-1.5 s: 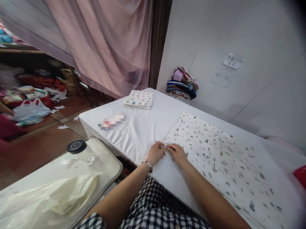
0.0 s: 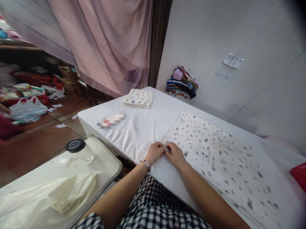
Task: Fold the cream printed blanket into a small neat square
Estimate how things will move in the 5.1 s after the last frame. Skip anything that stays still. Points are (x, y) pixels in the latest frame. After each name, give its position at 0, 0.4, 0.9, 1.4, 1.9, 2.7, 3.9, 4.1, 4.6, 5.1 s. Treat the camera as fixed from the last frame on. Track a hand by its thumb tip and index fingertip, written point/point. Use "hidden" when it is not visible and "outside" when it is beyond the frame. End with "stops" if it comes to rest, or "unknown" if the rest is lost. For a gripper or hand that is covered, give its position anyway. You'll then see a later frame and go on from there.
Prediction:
left hand: (163, 149)/(164, 148) (161, 151)/(164, 146) (161, 148)/(163, 144) (159, 147)/(162, 142) (160, 146)/(161, 140) (159, 143)/(160, 137) stops
right hand: (166, 150)/(166, 150) (169, 146)/(169, 146) (165, 151)/(163, 149) (166, 149)/(164, 148) (165, 150)/(163, 149) (173, 159)/(169, 153) (190, 163)/(186, 162) (190, 165)/(186, 164) (185, 166)/(183, 162) (186, 165)/(181, 158)

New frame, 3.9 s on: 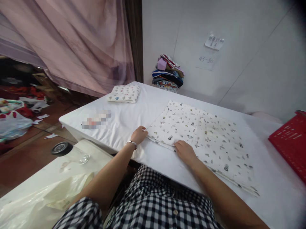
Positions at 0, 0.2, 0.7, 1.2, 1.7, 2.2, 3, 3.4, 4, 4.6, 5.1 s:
left hand: (146, 133)/(146, 130) (146, 133)/(146, 130) (145, 133)/(145, 130) (146, 133)/(145, 130) (145, 133)/(147, 131) (145, 133)/(146, 131) (145, 133)/(146, 131) (145, 133)/(146, 131) (145, 133)/(145, 131) (145, 133)/(146, 131) (157, 144)/(157, 146)
right hand: (176, 147)/(174, 146) (176, 149)/(174, 148) (172, 150)/(171, 147) (173, 149)/(169, 144) (172, 148)/(169, 145) (164, 145)/(165, 145) (162, 144)/(160, 144) (162, 145)/(160, 143) (163, 144)/(160, 142) (162, 144)/(159, 142) (164, 140)/(161, 139)

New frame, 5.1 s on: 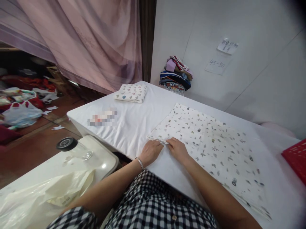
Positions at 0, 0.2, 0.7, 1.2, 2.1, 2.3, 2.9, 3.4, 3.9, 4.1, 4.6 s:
left hand: (162, 148)/(161, 150) (164, 147)/(165, 147) (161, 148)/(160, 151) (160, 149)/(159, 150) (157, 145)/(163, 142) (160, 146)/(165, 142) (156, 143)/(161, 142) (155, 141)/(161, 139) (157, 139)/(160, 137) (159, 136)/(161, 136) (158, 136)/(161, 135)
right hand: (168, 145)/(165, 143) (169, 145)/(165, 143) (169, 145)/(165, 143) (166, 153)/(164, 146) (168, 149)/(164, 144) (168, 148)/(164, 143) (178, 155)/(173, 149) (203, 173)/(198, 164) (196, 166)/(190, 158) (201, 165)/(193, 154) (189, 159)/(185, 156)

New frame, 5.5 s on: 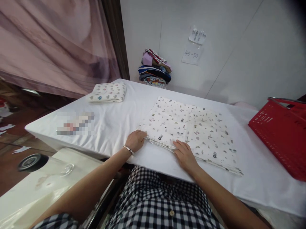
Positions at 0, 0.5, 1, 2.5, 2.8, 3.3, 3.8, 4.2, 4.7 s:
left hand: (142, 138)/(147, 136) (157, 149)/(162, 146) (165, 148)/(165, 149) (171, 149)/(171, 148) (171, 147)/(170, 147) (172, 148)/(171, 148) (179, 153)/(182, 150) (185, 153)/(186, 151) (186, 152)/(185, 151)
right hand: (177, 152)/(174, 154) (176, 153)/(173, 154) (175, 153)/(172, 152) (179, 153)/(176, 152) (193, 156)/(191, 155) (201, 160)/(195, 159) (199, 159)/(194, 158) (198, 159)/(194, 157) (210, 160)/(206, 158)

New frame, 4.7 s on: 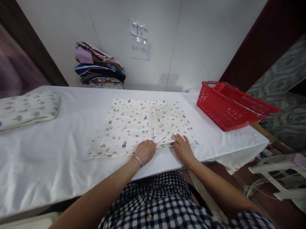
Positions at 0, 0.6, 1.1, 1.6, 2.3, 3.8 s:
left hand: (155, 148)/(154, 148) (155, 149)/(159, 145) (165, 146)/(166, 145) stops
right hand: (176, 146)/(173, 145) (183, 148)/(179, 148) (181, 147)/(179, 145) (193, 146)/(190, 145) (197, 147)/(193, 145) (197, 142)/(199, 146)

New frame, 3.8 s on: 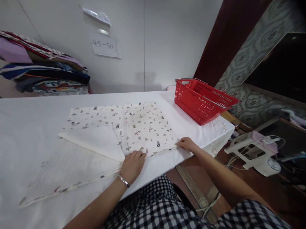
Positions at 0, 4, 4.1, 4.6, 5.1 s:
cream printed blanket: (116, 134) (122, 139) (123, 136) (119, 138) (119, 138)
left hand: (142, 159)/(145, 155) (30, 201)/(24, 205) (27, 201)/(23, 202) (12, 208)/(9, 203) (11, 211)/(11, 203)

